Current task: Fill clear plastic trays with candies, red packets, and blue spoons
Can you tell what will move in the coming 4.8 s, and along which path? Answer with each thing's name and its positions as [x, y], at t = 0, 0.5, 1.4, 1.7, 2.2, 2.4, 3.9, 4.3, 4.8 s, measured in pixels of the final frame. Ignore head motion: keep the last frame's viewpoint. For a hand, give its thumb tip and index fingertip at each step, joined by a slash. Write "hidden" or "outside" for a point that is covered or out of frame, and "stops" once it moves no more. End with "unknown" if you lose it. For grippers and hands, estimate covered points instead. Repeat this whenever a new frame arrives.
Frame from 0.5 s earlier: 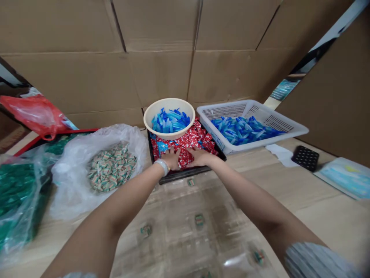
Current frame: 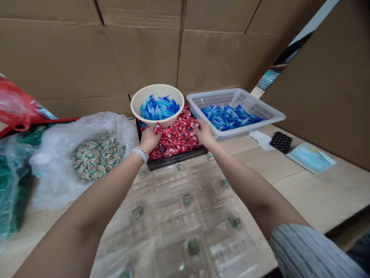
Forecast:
red packet: [199, 126] [201, 162] stops
red packet: hidden [173, 171] [166, 174] stops
red packet: hidden hidden [164, 199] [171, 203] [171, 204] [173, 206] [170, 208] stops
red packet: hidden hidden [171, 190] [219, 201] [209, 190] stops
red packet: [158, 129] [158, 169] [154, 189] [164, 196] hidden hidden [170, 265] stops
red packet: hidden hidden hidden hidden hidden hidden [192, 134] [196, 139] [243, 225]
red packet: hidden hidden hidden hidden hidden hidden [169, 132] [120, 188] [132, 177]
left hand: [161, 135]/[161, 134] [167, 173]/[165, 169] [162, 203]/[160, 200] [167, 209]/[167, 208] [166, 214]/[169, 208] [172, 227]/[174, 221] [170, 137]/[171, 133] [116, 194]/[120, 194] [131, 180]/[127, 181]
right hand: [194, 126]/[192, 121] [204, 161]/[204, 162] [164, 196]/[168, 196] [209, 190]/[210, 188] [218, 196]/[214, 189] [211, 209]/[207, 197] [193, 136]/[192, 133] [202, 134]/[207, 132] [252, 230]/[262, 226]

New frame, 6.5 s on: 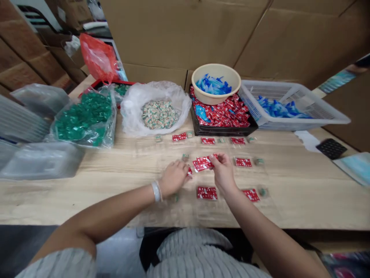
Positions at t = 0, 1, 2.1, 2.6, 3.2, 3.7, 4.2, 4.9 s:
red packet: [188, 171] [171, 160] stops
red packet: [201, 164] [144, 141] stops
red packet: [209, 161] [160, 195] hidden hidden hidden hidden hidden hidden
blue pen-shaped spoon: hidden hidden hidden hidden hidden hidden [297, 89] [265, 135]
blue pen-shaped spoon: hidden hidden hidden hidden hidden [279, 93] [284, 85] [253, 141]
left hand: [190, 173]/[188, 168] [148, 219]/[147, 185] [271, 111]/[271, 110] [277, 120]/[280, 112] [277, 120]/[281, 117] [290, 93]/[288, 91] [294, 77]/[296, 76] [260, 129]/[261, 127]
right hand: [208, 155]/[212, 155] [162, 188]/[167, 192] [300, 108]/[301, 100] [289, 118]/[284, 106] [288, 118]/[284, 111] [289, 115]/[289, 110] [297, 87]/[292, 91] [274, 140]/[272, 141]

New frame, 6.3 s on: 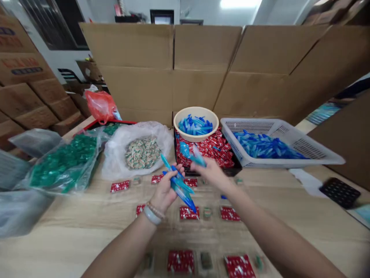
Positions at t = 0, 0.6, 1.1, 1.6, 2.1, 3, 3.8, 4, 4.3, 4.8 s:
blue pen-shaped spoon: [198, 158] [205, 197] [209, 200] [191, 192] [199, 196] stops
blue pen-shaped spoon: [180, 189] [186, 193] [185, 174] [182, 160] [164, 191] [163, 188] stops
blue pen-shaped spoon: hidden hidden hidden hidden hidden [136, 187] [127, 199] [122, 198] stops
blue pen-shaped spoon: hidden hidden hidden hidden hidden [152, 231] [144, 233] [143, 236] [150, 230] [150, 230]
blue pen-shaped spoon: hidden hidden hidden hidden hidden hidden [117, 199] [111, 252] outside outside
blue pen-shaped spoon: hidden hidden hidden hidden hidden hidden [153, 245] [151, 250] [171, 221] outside
left hand: [178, 171]/[176, 164] [193, 183]/[192, 178] [196, 161]/[195, 165] [179, 168]/[178, 169] [159, 191]/[158, 191] [134, 192]/[135, 190] [117, 205]/[118, 203] [108, 260]/[112, 250] outside outside
right hand: [193, 160]/[194, 163] [198, 202]/[200, 203] [210, 194]/[206, 196] [205, 195]/[201, 195] [201, 204]/[198, 198] [163, 229]/[158, 225] [152, 237]/[149, 232] [148, 242]/[146, 238] [162, 241]/[161, 228] outside

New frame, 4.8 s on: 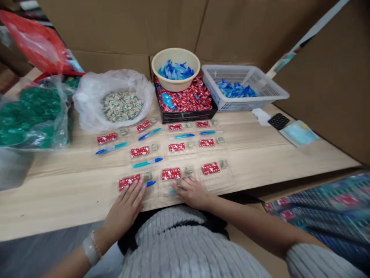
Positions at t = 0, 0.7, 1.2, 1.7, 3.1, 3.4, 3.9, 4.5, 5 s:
blue pen-shaped spoon: [174, 191] [184, 193] stops
blue pen-shaped spoon: hidden hidden hidden hidden [230, 131] [219, 152] stops
blue pen-shaped spoon: hidden hidden hidden hidden [227, 142] [232, 151] [243, 170] [223, 184] [223, 183]
thin blue pen-shaped spoon: hidden hidden hidden hidden hidden [221, 97] [191, 156] stops
left hand: [142, 205]/[147, 189] [139, 199]/[136, 178] [158, 141]/[156, 131] [171, 122]/[173, 117] [238, 91]/[234, 95] [216, 95]/[212, 99] [183, 164]/[187, 157] [183, 161]/[184, 162] [182, 160]/[184, 160]
right hand: [177, 197]/[171, 186] [149, 179]/[147, 167] [223, 87]/[224, 88] [218, 92]/[219, 94] [235, 133]/[233, 135] [226, 153]/[222, 153] [251, 170]/[249, 168] [236, 173]/[231, 167] [224, 89]/[225, 94]

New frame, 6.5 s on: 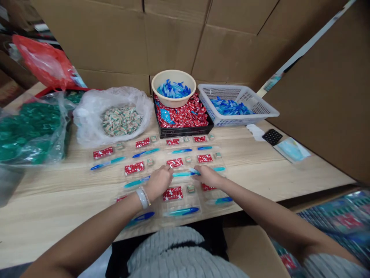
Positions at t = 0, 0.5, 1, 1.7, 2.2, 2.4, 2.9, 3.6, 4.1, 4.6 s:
thin blue pen-shaped spoon: [179, 175] [159, 154] [182, 111] hidden hidden hidden hidden hidden hidden hidden
blue pen-shaped spoon: [192, 173] [177, 177] [180, 176] [180, 176] [180, 176] [180, 176] hidden hidden hidden hidden
left hand: [172, 175]/[172, 177] [152, 145]/[150, 146] [175, 103]/[173, 104] [146, 80]/[145, 86] [86, 91]/[121, 88] [7, 151]/[37, 133] [16, 242]/[15, 230] outside outside outside/[2, 242]
right hand: [193, 177]/[195, 176] [184, 176]/[182, 171] [206, 160]/[202, 162] [202, 139]/[203, 145] [132, 106]/[128, 92] [112, 141]/[110, 127] [23, 197]/[20, 194] outside [31, 248]/[22, 236] [33, 236]/[29, 231]

